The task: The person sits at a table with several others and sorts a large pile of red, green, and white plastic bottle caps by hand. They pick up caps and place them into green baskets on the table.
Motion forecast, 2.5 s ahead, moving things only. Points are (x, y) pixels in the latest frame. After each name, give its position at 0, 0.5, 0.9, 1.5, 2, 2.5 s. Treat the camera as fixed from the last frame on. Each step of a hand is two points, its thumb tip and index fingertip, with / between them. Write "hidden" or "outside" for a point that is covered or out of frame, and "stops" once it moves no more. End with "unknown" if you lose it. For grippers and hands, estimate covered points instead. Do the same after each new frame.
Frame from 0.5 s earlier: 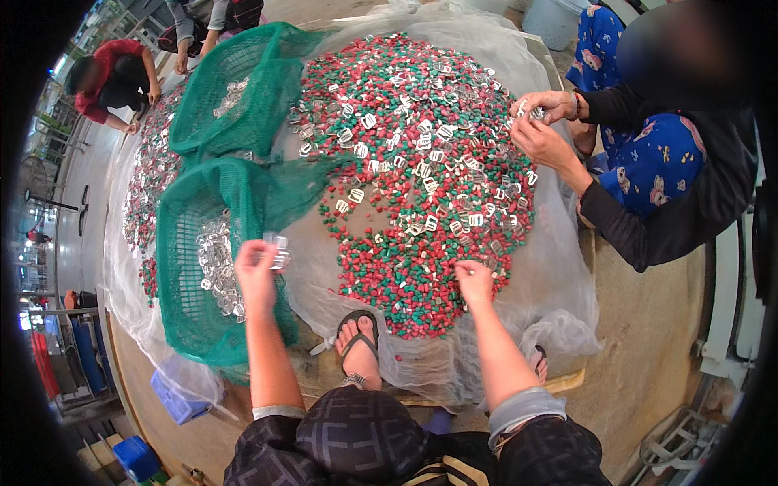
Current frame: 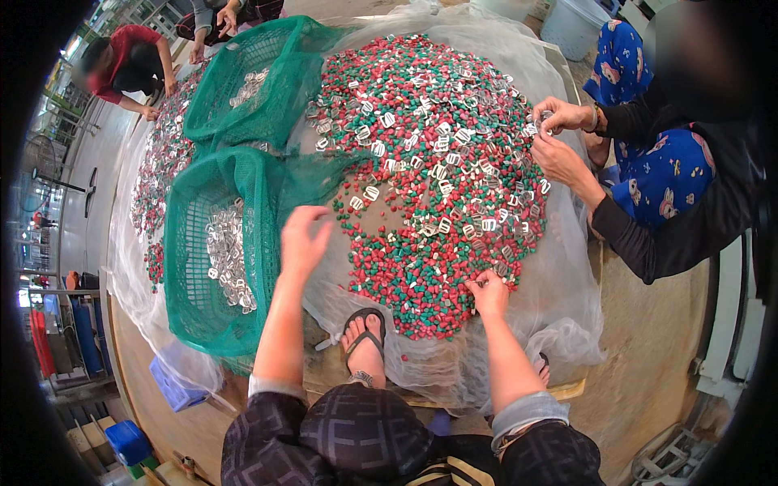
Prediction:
handful of silver metal buckles: (483, 282) (475, 288) (474, 288) (463, 306) (481, 289) (495, 275)
silver metal buckle: (356, 203) (356, 224) (356, 242) hidden hidden hidden
left hand: (324, 224)/(321, 210) (360, 231)/(366, 218) (351, 244)/(350, 235) (369, 209)/(366, 182) (443, 262)/(470, 246) (414, 244)/(424, 227)
right hand: (469, 284)/(481, 280) (479, 268)/(476, 269) (487, 265)/(465, 262) (460, 291)/(451, 281) (506, 266)/(509, 263) (484, 273)/(495, 269)

